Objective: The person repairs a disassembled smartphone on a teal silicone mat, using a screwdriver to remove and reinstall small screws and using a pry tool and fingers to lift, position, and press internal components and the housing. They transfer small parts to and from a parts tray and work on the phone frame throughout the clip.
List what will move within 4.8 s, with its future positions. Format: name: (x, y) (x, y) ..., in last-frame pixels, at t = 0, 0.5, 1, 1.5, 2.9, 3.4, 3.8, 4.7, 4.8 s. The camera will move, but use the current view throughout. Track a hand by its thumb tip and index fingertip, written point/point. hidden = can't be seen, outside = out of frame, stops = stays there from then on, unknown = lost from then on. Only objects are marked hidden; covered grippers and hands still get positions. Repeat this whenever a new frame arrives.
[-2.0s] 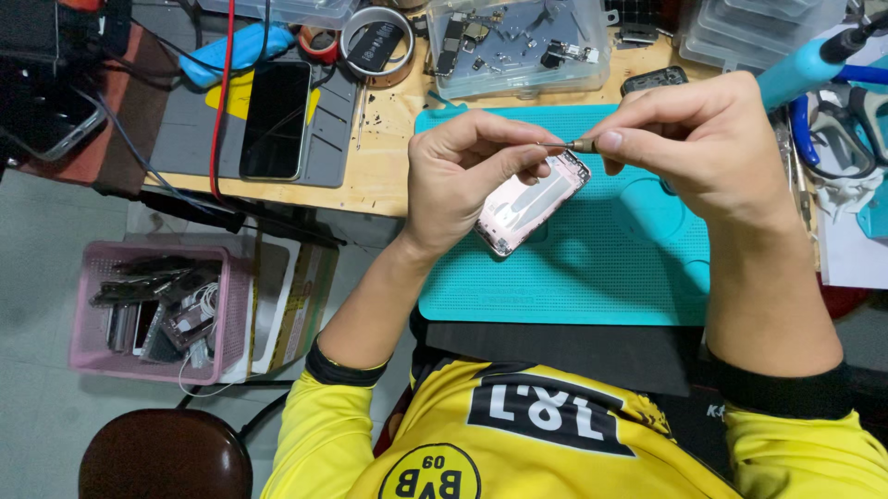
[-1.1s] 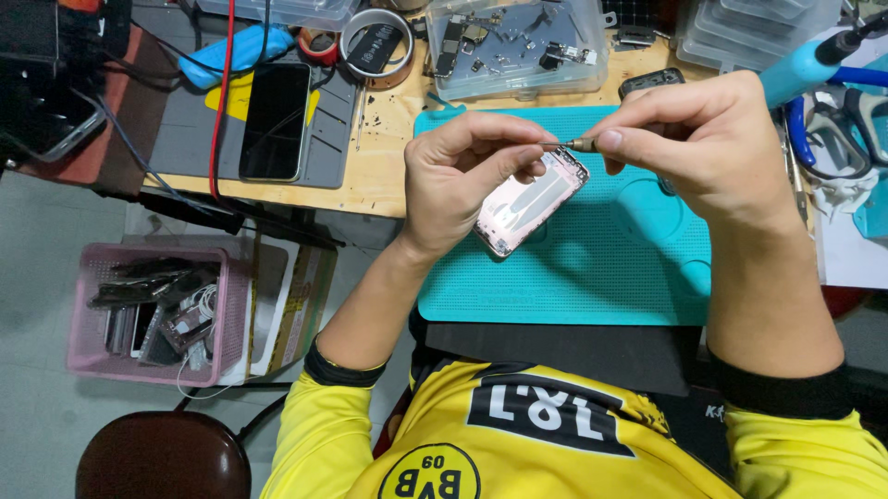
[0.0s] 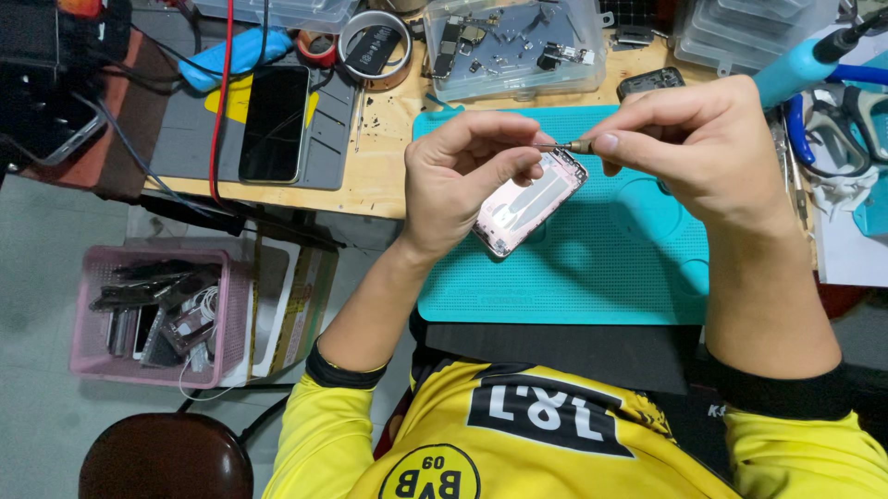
small precision screwdriver: (591, 146) (590, 171) (568, 177) (564, 179) (558, 177) stops
left hand: (529, 155)/(531, 129) (505, 169)/(502, 158) (518, 168)/(510, 161) (518, 166)/(511, 163) stops
right hand: (603, 141)/(595, 131) (569, 177)/(569, 158) (558, 179)/(560, 165) (553, 181)/(557, 168) (543, 174)/(552, 170) (539, 175)/(552, 164) stops

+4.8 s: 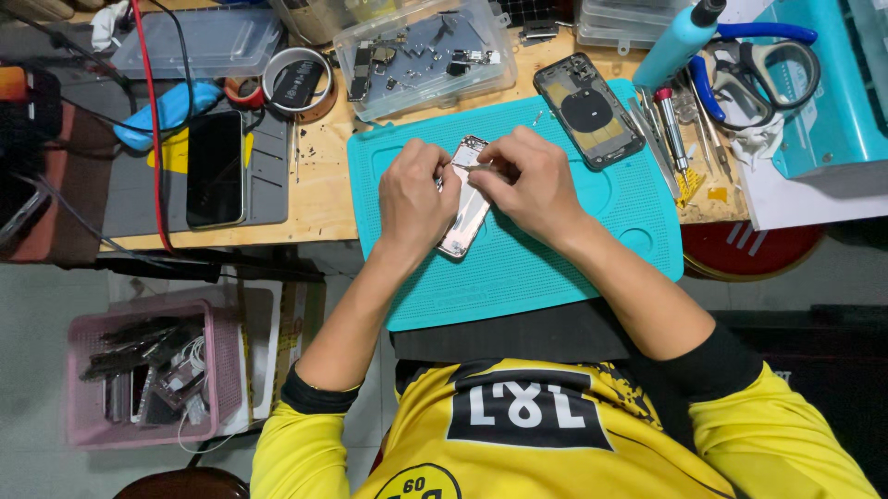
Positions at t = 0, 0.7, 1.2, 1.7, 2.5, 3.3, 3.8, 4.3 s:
small precision screwdriver: (488, 171) (491, 173) (498, 173) (491, 72) (521, 121) (478, 38) (467, 49) (467, 52)
left hand: (450, 166)/(445, 165) (450, 168)/(446, 166) (447, 165)/(441, 162) (436, 145)/(423, 139) (423, 124)/(432, 134) (416, 134)/(405, 112) (408, 120)/(393, 94) (409, 122)/(400, 105)
right hand: (472, 176)/(484, 161) (474, 176)/(485, 168) (485, 176)/(491, 163) (483, 78)/(482, 64) (511, 129)/(507, 112) (470, 46)/(466, 29) (471, 53)/(464, 41) (473, 59)/(465, 44)

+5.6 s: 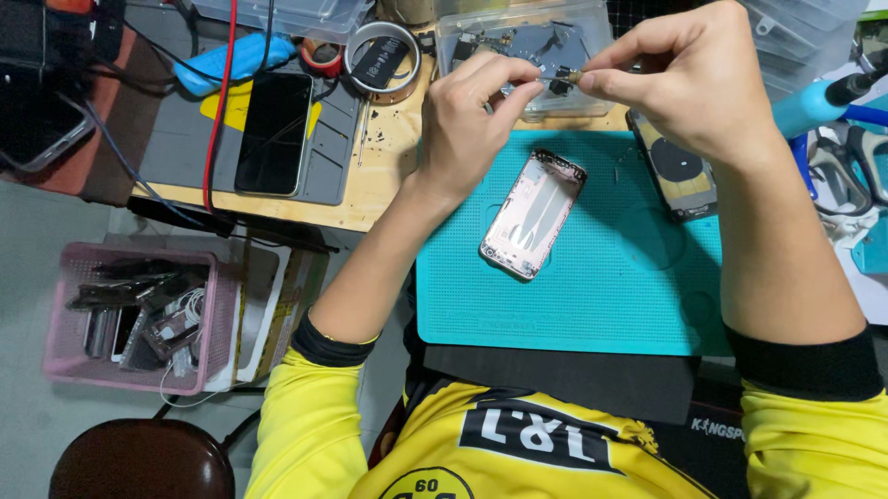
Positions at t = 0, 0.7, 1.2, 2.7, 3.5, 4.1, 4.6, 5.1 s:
small precision screwdriver: (588, 76) (602, 69) (626, 103) (633, 220) (628, 223) (588, 214) (562, 205) (558, 203)
left hand: (537, 86)/(534, 73) (533, 70)/(529, 64) (547, 74)/(544, 72) (571, 200)/(572, 191) (566, 205)/(567, 195) (501, 179)/(502, 167) (493, 196)/(497, 186) (502, 201)/(501, 186)
right hand: (591, 79)/(598, 76) (608, 70)/(615, 57) (622, 106)/(627, 94) (622, 221)/(625, 208) (619, 225)/(623, 211) (577, 216)/(578, 201) (552, 207)/(551, 192) (548, 203)/(548, 192)

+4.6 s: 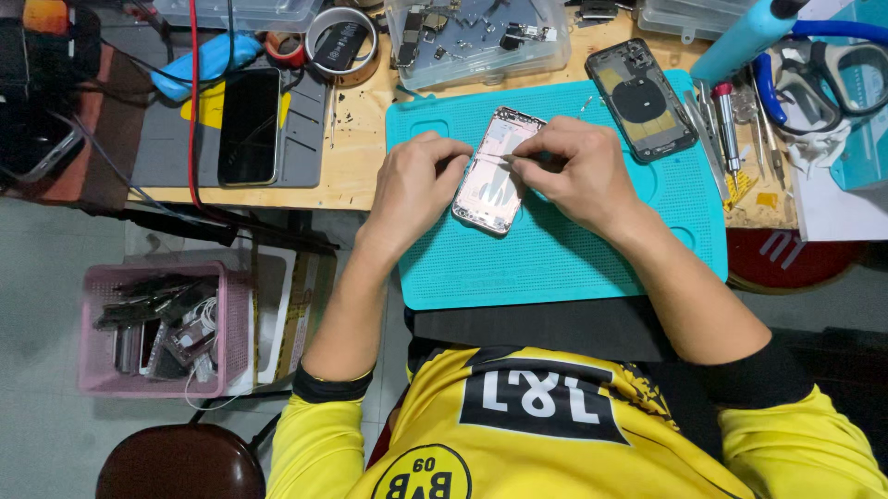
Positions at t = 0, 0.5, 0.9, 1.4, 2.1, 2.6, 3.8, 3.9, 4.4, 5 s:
left hand: (462, 160)/(466, 151) (472, 164)/(470, 151) (471, 164)/(472, 151) (471, 162)/(470, 155) (472, 149)/(471, 154) (486, 146)/(479, 148) (496, 152)/(493, 132) (497, 149)/(493, 138) (473, 151)/(467, 148) (474, 161)/(471, 158)
right hand: (520, 164)/(518, 149) (517, 161)/(515, 150) (517, 161)/(516, 150) (516, 160)/(516, 149) (527, 151)/(529, 140) (529, 146)/(531, 136) (522, 155)/(524, 143) (522, 155)/(524, 144) (514, 159)/(517, 150) (510, 162)/(513, 154)

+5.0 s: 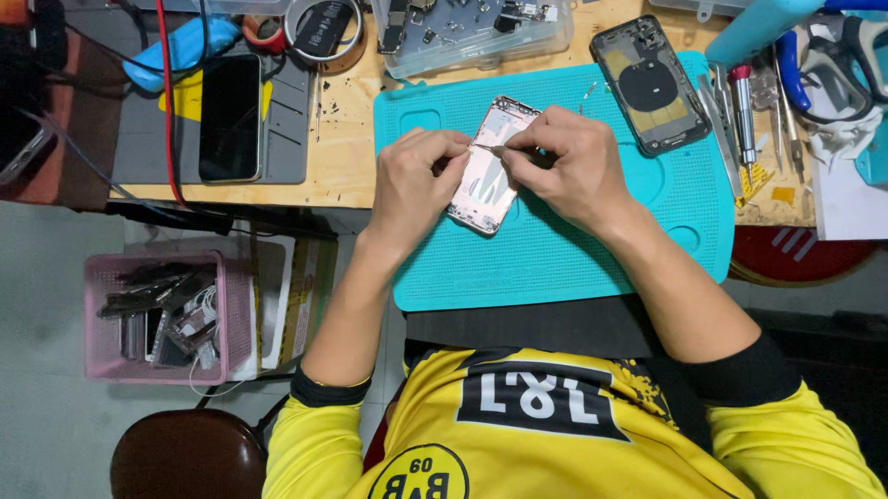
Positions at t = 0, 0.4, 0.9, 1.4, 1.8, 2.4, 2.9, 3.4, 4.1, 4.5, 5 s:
small precision screwdriver: (519, 154) (524, 149) (532, 149) (533, 153) (537, 152) (538, 141) (539, 141) (538, 145) stops
left hand: (467, 154)/(464, 151) (467, 153)/(464, 150) (480, 143)/(463, 140) (490, 150)/(472, 142) (487, 154)/(474, 131) (470, 129)/(462, 123) (482, 131)/(475, 123) (483, 138)/(474, 132) (482, 137)/(477, 129) stops
right hand: (506, 156)/(509, 146) (513, 152)/(514, 142) (522, 150)/(523, 138) (523, 155)/(522, 143) (527, 154)/(526, 142) (531, 143)/(530, 133) (531, 143)/(530, 134) (531, 149)/(527, 139) stops

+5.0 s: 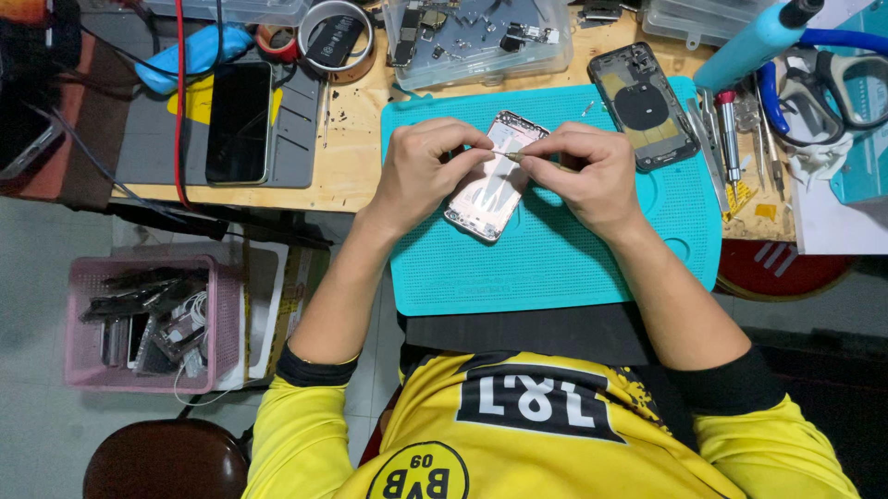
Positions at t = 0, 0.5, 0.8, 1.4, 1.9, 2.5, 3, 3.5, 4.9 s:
small precision screwdriver: (536, 161) (536, 159) (538, 159) (538, 158) (538, 160) (536, 160) (536, 160) (537, 159) (608, 143)
right hand: (529, 164)/(526, 154) (531, 163)/(528, 154) (531, 162)/(528, 153) (532, 163)/(529, 153) (530, 164)/(529, 154) (530, 165)/(527, 155) (530, 164)/(527, 155) (531, 164)/(528, 154) (593, 153)/(596, 128)

